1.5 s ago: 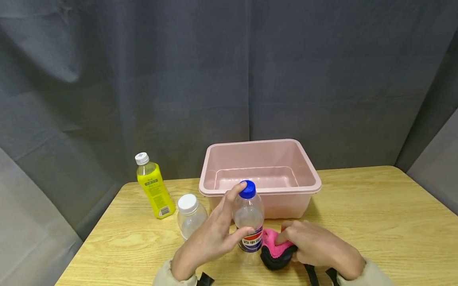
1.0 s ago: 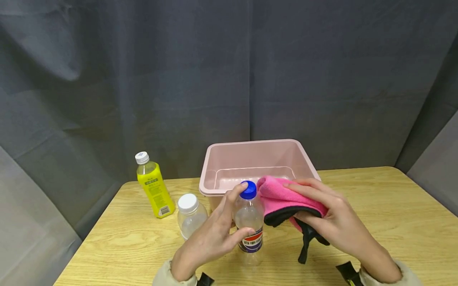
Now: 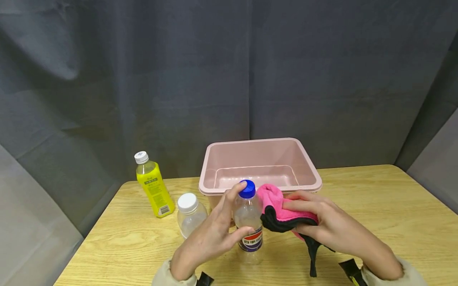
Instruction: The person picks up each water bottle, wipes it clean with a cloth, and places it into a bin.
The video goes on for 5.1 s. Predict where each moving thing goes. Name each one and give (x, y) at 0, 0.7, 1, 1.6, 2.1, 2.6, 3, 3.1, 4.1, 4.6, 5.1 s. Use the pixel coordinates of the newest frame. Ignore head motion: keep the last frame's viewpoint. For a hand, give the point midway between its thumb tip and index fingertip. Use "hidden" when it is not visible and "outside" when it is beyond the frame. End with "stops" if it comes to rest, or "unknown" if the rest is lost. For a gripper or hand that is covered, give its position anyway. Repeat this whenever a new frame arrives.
pink cloth with black trim: (285, 211) (277, 245) (280, 223) (286, 200) (280, 222) (275, 245) (280, 224) (283, 214) (284, 203) (276, 245) (280, 226)
right hand: (288, 218) (289, 244) (283, 219) (293, 199) (287, 228) (291, 249) (283, 219) (286, 211) (287, 210) (288, 247) (285, 225)

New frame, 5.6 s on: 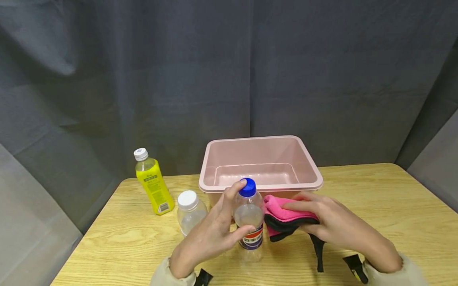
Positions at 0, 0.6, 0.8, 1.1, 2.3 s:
pink cloth with black trim: (288, 216) (303, 224) (303, 224) (303, 224) hidden
left hand: (258, 205) (251, 204) (254, 205) (248, 209) unknown
right hand: (296, 215) (309, 222) stops

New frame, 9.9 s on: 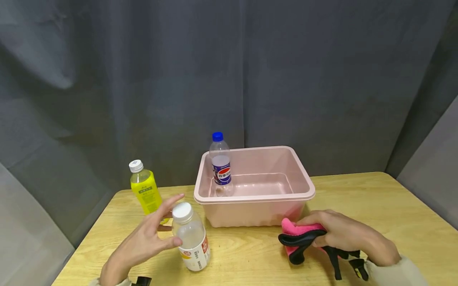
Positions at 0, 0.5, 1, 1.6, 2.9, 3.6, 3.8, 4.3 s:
clear bottle with white cap and white label: (191, 238) (195, 239) (220, 241) stops
pink cloth with black trim: (301, 236) (300, 235) (297, 234) (286, 224) (252, 254) (255, 241) (256, 223) (252, 224)
left hand: (193, 213) (201, 220) (223, 225) (229, 225) stops
right hand: (308, 236) (306, 234) (303, 233) (292, 222) (268, 257) (260, 236) (261, 222) (258, 227)

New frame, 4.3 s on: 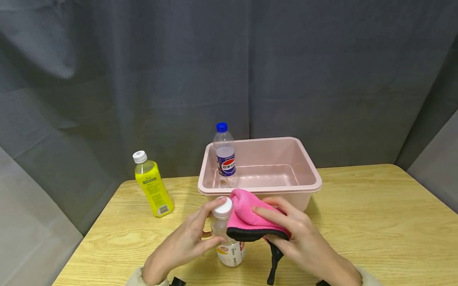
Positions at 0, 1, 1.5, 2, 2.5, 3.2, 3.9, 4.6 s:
pink cloth with black trim: (256, 217) (255, 252) (258, 242) (259, 218) (257, 216) (257, 252) (259, 237) (258, 220)
right hand: (263, 221) (272, 255) (267, 240) (265, 216) (263, 217) (268, 255) (266, 234) (261, 222)

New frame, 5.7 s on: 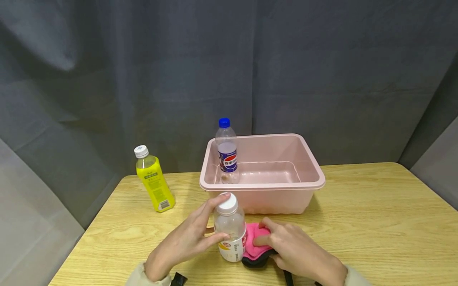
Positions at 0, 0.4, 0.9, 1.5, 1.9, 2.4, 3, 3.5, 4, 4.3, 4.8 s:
pink cloth with black trim: (258, 244) (261, 229) (260, 216) (259, 226) (257, 245) (260, 237) (265, 222) (260, 207) (258, 214) (256, 229) (256, 241)
right hand: (269, 247) (267, 230) (264, 220) (268, 233) (268, 250) (268, 236) (273, 220) (269, 210) (266, 222) (269, 240) (268, 244)

